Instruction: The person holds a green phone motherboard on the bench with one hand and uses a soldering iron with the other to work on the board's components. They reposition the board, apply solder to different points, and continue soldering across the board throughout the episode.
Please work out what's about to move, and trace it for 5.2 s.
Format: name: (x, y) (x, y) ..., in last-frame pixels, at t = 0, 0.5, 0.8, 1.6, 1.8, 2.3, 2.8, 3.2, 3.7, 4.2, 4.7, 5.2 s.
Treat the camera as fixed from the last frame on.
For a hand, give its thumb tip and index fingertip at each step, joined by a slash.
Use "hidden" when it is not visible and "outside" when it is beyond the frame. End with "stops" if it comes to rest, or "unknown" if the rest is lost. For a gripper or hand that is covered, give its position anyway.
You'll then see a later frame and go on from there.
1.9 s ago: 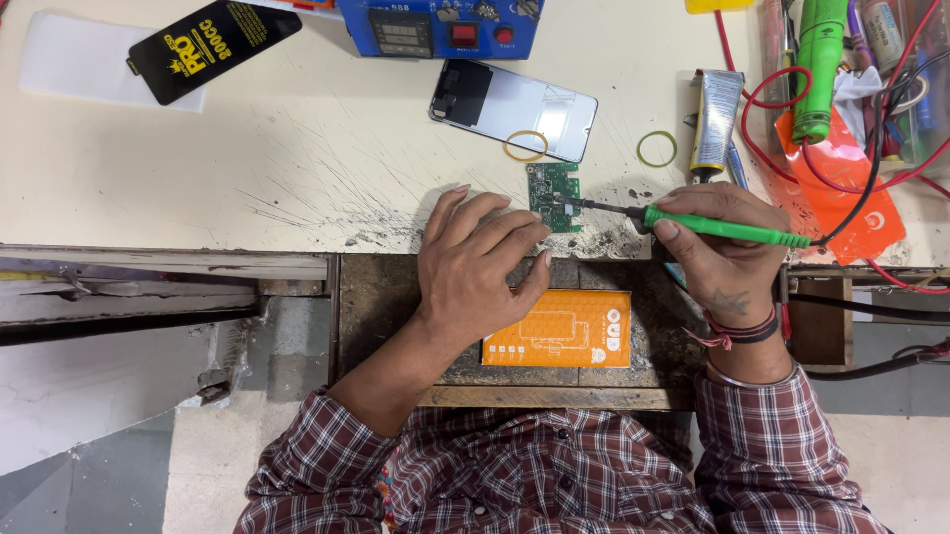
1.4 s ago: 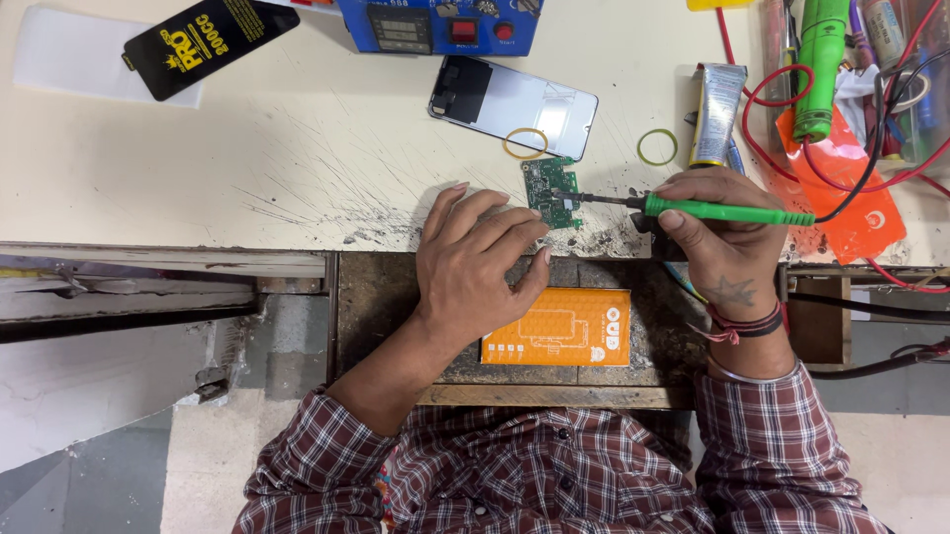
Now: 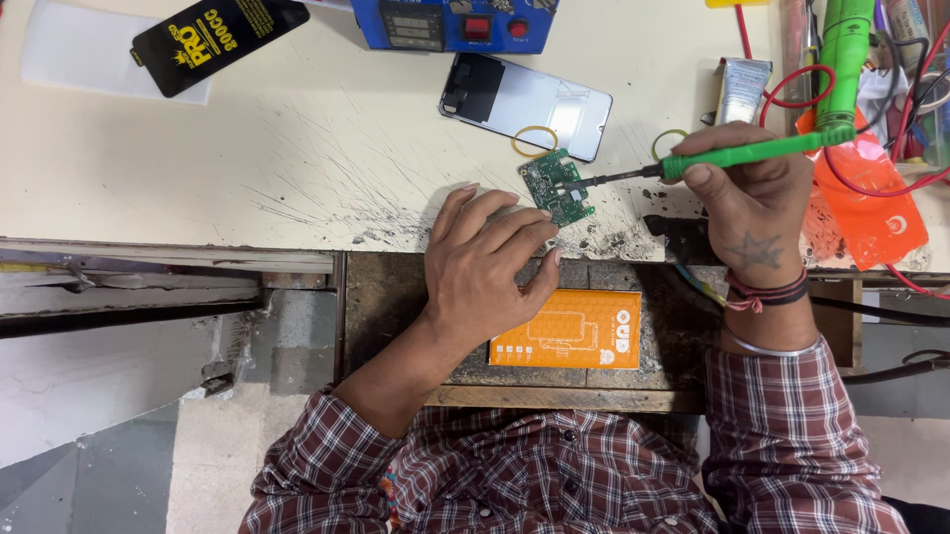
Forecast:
green phone motherboard: (555, 187) (544, 187) (553, 196) (567, 208) (566, 209) (570, 213) (568, 212) (570, 211) (570, 210) (569, 210) (568, 211) (588, 212)
green soldering iron: (701, 162) (701, 196) (714, 199) (739, 207) (724, 204) (734, 213) (730, 213) (724, 213) (724, 213) (723, 215) (723, 214) (813, 177)
left hand: (551, 248)/(547, 232) (549, 240)/(540, 224) (543, 235)/(535, 212) (569, 262)/(572, 235) (571, 274)/(581, 255) (547, 242)/(549, 222) (556, 253)/(559, 238) (557, 256)/(561, 241) (554, 256)/(560, 241) (556, 256)/(559, 241) (554, 256)/(558, 241) (577, 345)/(594, 324)
right hand: (687, 165)/(688, 153) (679, 198)/(688, 187) (700, 188)/(699, 194) (730, 188)/(725, 198) (718, 189)/(716, 194) (730, 192)/(726, 204) (722, 193)/(719, 202) (715, 194)/(713, 204) (716, 190)/(713, 202) (714, 193)/(713, 204) (716, 190)/(713, 200) (844, 191)/(813, 170)

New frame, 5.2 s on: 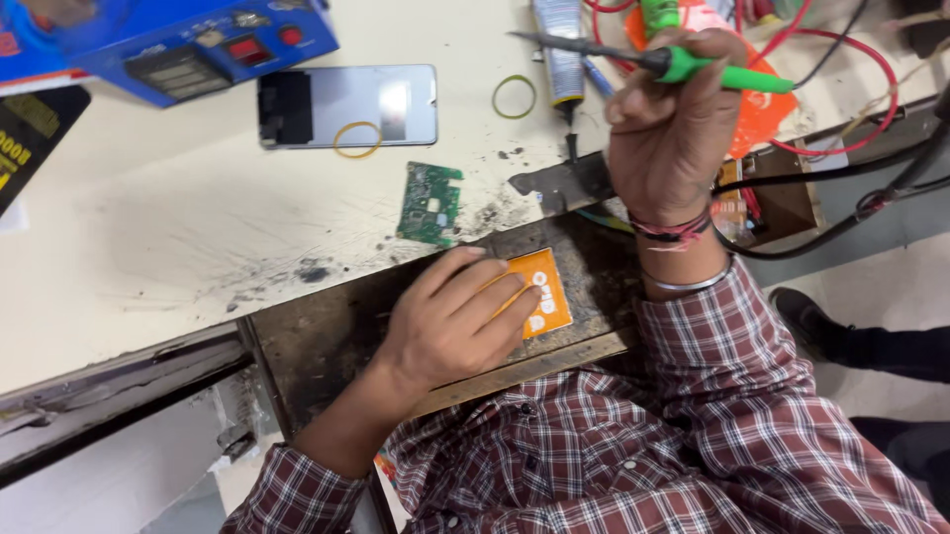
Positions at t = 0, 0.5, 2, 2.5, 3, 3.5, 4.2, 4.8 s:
green soldering iron: (689, 65) (625, 115) (852, 72) (868, 58) (645, 113) (609, 150) (581, 145) (613, 141)
small blue screwdriver: (598, 77) (598, 77) (592, 76) (472, 137) (341, 204) (340, 206) (409, 242) (381, 251)
small metal blade: hidden hidden hidden hidden (408, 199) (423, 182) (499, 170) (516, 68)
left hand: (520, 315)/(528, 289) (590, 274)/(592, 268) (619, 166)/(626, 145) (642, 151)/(671, 129) (358, 185)/(326, 154) (382, 188)/(367, 178) (445, 225)/(427, 217) (434, 226)/(416, 218)
right hand: (721, 70)/(687, 58) (647, 126)/(629, 94) (891, 101)/(860, 67) (906, 88)/(869, 60) (674, 121)/(657, 91) (587, 164)/(601, 131) (539, 164)/(560, 136) (614, 164)/(612, 119)

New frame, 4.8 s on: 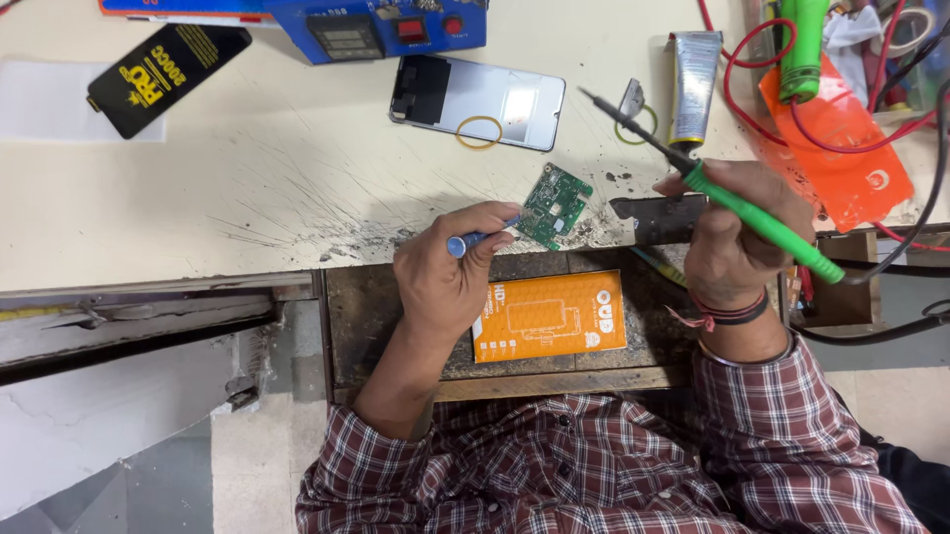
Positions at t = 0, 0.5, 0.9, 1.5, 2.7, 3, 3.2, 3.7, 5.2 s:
green soldering iron: (711, 188) (726, 227) (721, 238) (715, 232) (711, 231) stops
small blue screwdriver: (482, 236) (496, 254) stops
left hand: (513, 228)/(498, 217) (532, 243)/(508, 232) (534, 241)/(510, 231) (537, 235)/(518, 229) stops
right hand: (708, 210)/(712, 167) (710, 207)/(710, 203) (701, 216)/(707, 214) (694, 211)/(699, 208) (694, 207)/(701, 205) (690, 207)/(696, 204) stops

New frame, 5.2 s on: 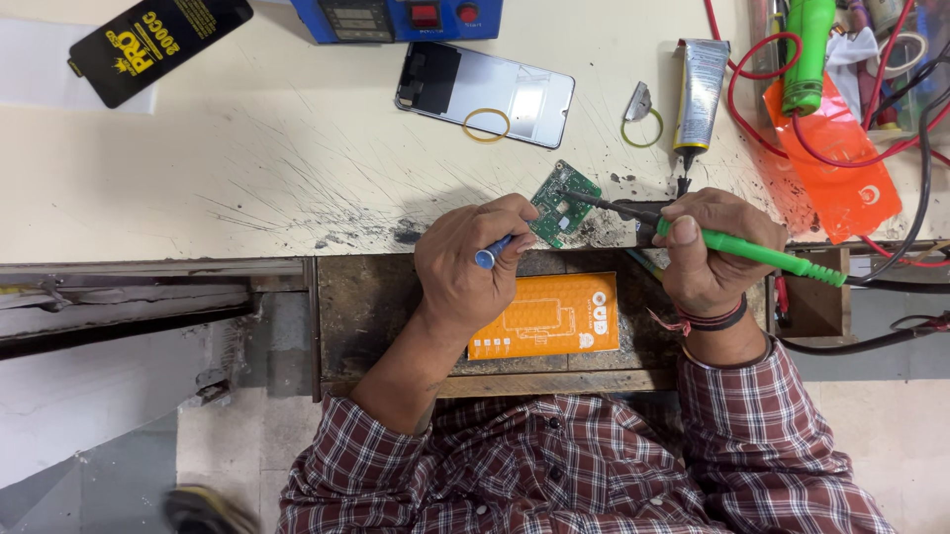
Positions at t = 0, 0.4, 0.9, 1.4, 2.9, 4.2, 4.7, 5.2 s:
green soldering iron: (701, 237) (703, 234) (708, 234) (710, 237) (737, 241) stops
small blue screwdriver: (499, 248) (502, 248) (502, 247) (502, 254) (519, 261) stops
left hand: (538, 233)/(518, 227) (539, 232)/(518, 227) (540, 232)/(520, 227) (539, 234)/(519, 230) (561, 239)/(533, 229) stops
right hand: (684, 211)/(686, 211) (687, 212)/(690, 211) (694, 210)/(697, 210) (695, 213)/(699, 216) (721, 217)/(720, 215) stops

